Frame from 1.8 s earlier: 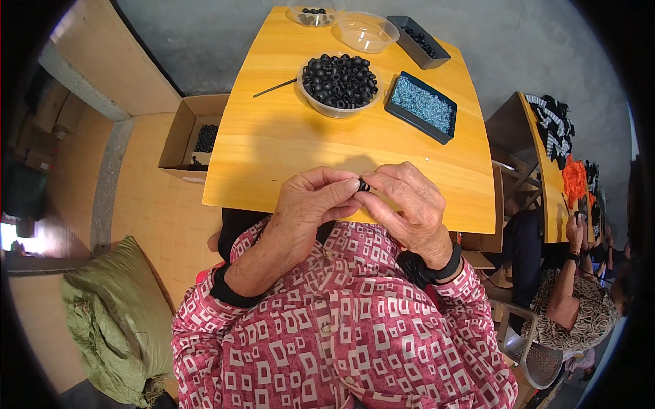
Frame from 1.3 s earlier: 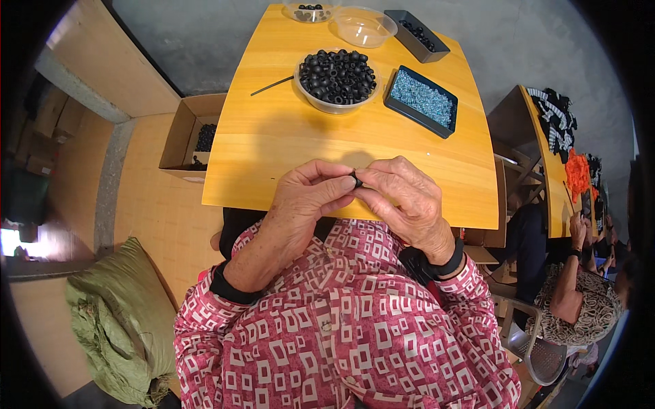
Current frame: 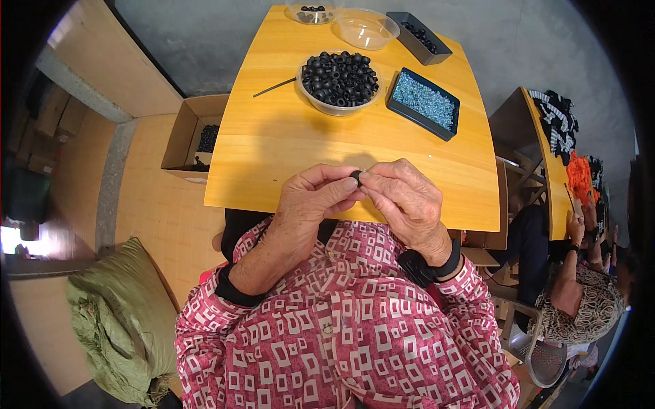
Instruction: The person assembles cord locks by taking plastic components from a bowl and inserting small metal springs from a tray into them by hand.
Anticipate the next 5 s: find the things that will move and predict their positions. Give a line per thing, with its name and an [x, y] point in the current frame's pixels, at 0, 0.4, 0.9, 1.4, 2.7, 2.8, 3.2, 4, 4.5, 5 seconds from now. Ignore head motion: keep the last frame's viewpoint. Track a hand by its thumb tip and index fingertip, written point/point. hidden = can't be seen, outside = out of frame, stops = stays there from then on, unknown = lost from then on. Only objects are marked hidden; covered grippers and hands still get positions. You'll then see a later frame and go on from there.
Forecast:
left hand: [348, 181]/[353, 171] [353, 185]/[358, 174] [357, 190]/[359, 173] [347, 179]/[350, 172] [349, 181]/[355, 172] [348, 181]/[356, 172] [346, 179]/[352, 172] [337, 181]/[347, 173] [336, 173]/[345, 164] [335, 171]/[344, 163]
right hand: [373, 192]/[367, 176] [375, 190]/[373, 182] [377, 189]/[377, 180] [377, 189]/[375, 180] [372, 191]/[374, 179] [372, 192]/[375, 180] [368, 197]/[371, 183] [361, 97]/[361, 89] [358, 110]/[357, 104] [359, 114]/[356, 107]

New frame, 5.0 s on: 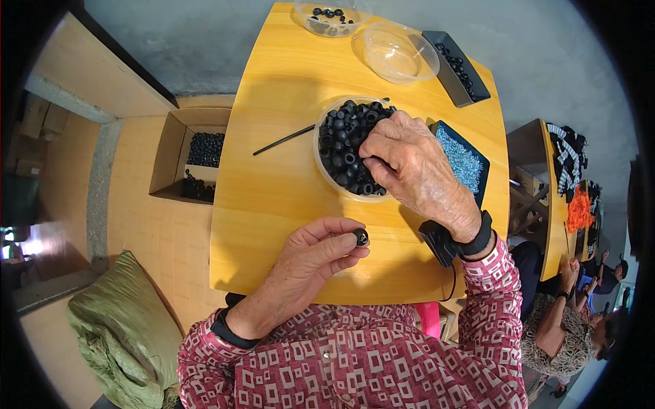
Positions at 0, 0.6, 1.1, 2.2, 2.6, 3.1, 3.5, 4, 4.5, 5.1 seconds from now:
round black cord lock body: [360, 237] [355, 225] [361, 216] [378, 222] [380, 225] [380, 226] [381, 228] [377, 233] [384, 253] [374, 241]
small black cord lock plunger: hidden hidden [392, 181] [389, 232] [394, 228] [395, 225] [390, 230] [386, 240] [389, 259] [381, 251]
left hand: [347, 237]/[356, 224] [342, 225]/[352, 214] [348, 216]/[358, 205] [367, 226]/[373, 214] [369, 230]/[374, 217] [367, 228]/[374, 217] [370, 231]/[375, 218] [368, 235]/[373, 222] [376, 249]/[370, 221] [371, 246]/[368, 228]
right hand: [377, 165]/[376, 158] [383, 165]/[370, 152] [399, 184]/[392, 170] [398, 246]/[399, 233] [400, 237]/[400, 224] [403, 233]/[403, 222] [400, 239]/[399, 226] [393, 249]/[395, 238] [395, 264]/[383, 243] [384, 259]/[375, 238]

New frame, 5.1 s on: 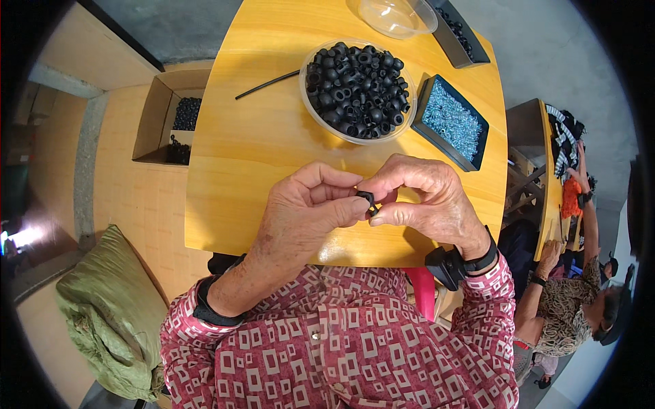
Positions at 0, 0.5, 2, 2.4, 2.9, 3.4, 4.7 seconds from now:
small black cord lock plunger: [372, 211] [362, 216] [355, 209] [363, 208] [369, 208] hidden [367, 214]
left hand: [362, 204]/[358, 185] [357, 207]/[353, 192] [347, 193]/[344, 175] [354, 191]/[354, 180] [359, 194]/[360, 181] [360, 206]/[358, 181] [354, 195]/[361, 182]
right hand: [376, 220]/[366, 196] [364, 226]/[364, 204] [359, 218]/[364, 193] [362, 215]/[368, 198] [367, 210]/[373, 193] stops

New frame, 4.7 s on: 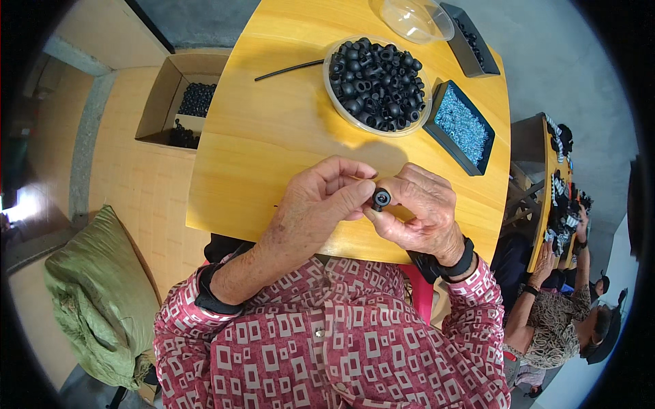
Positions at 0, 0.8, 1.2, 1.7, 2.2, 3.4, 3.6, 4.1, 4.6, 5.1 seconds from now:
round black cord lock body: [381, 197] [370, 199] [370, 198] [375, 204] [371, 212] [350, 235] [356, 221] [254, 159] [179, 114] hidden
left hand: [366, 187]/[372, 175] [364, 205]/[364, 178] [362, 204]/[364, 176] [366, 208]/[368, 198] [366, 208]/[363, 202] [372, 172]/[400, 181] [362, 162]/[390, 174] [357, 198]/[362, 181] [166, 115]/[178, 103] [188, 108]/[196, 102]
right hand: [375, 206]/[379, 188] [365, 210]/[372, 185] [369, 209]/[371, 184] [369, 222]/[387, 204] [364, 223]/[383, 204] [343, 234]/[354, 223] [349, 225]/[364, 212] [355, 211]/[374, 198] [350, 200]/[356, 191] [389, 222]/[397, 217]

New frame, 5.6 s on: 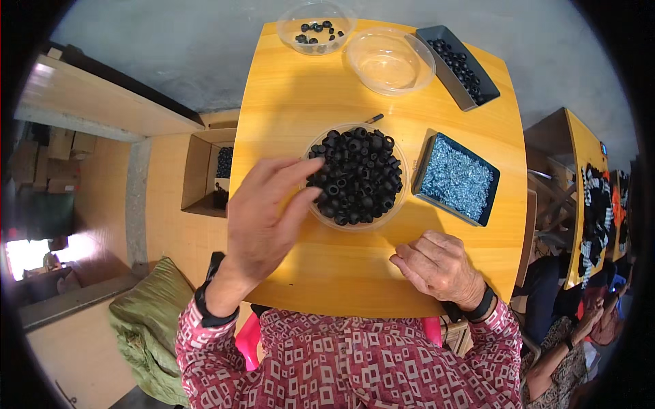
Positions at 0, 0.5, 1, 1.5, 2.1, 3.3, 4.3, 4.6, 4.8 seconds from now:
round black cord lock body: hidden hidden hidden hidden hidden [367, 254] [376, 264] [377, 261] [378, 254]
left hand: [312, 194]/[314, 165] [343, 178]/[348, 165] [364, 193]/[378, 177] [380, 200]/[391, 188] [380, 213]/[391, 200] [362, 261]/[369, 245] [372, 268]/[379, 257] [372, 262]/[381, 253] [374, 253]/[383, 246]
right hand: [401, 259]/[408, 254] [408, 261]/[417, 256] [440, 235]/[447, 233] [469, 209]/[474, 210] [468, 198]/[471, 184] [451, 172]/[453, 168] [464, 177]/[463, 170] [462, 180]/[461, 174] [463, 187]/[463, 182]

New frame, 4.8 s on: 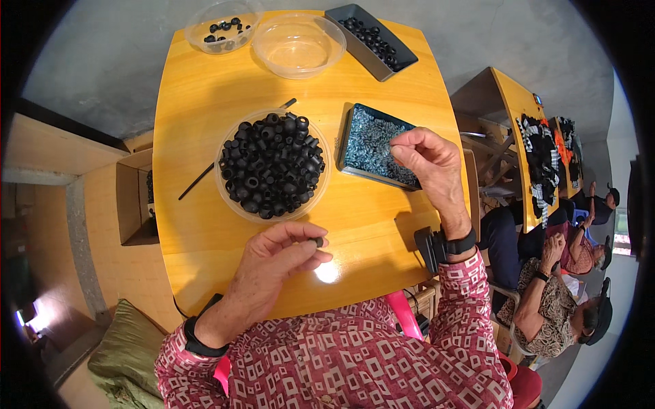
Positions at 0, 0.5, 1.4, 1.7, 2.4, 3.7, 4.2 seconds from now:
small metal springs: [390, 149] [352, 213] [351, 210] [349, 215] [350, 219] [349, 210] [349, 207]
left hand: [311, 242]/[320, 232] [340, 217]/[346, 211] [339, 208]/[347, 215] [338, 211]/[346, 216] [337, 214]/[347, 220] [339, 215]/[344, 207] [340, 212]/[346, 209]
right hand: [394, 153]/[393, 147] [363, 217]/[360, 206] [372, 189]/[373, 179] [370, 203]/[365, 185] [362, 220]/[360, 212] [358, 219]/[360, 213] [357, 214]/[360, 208]

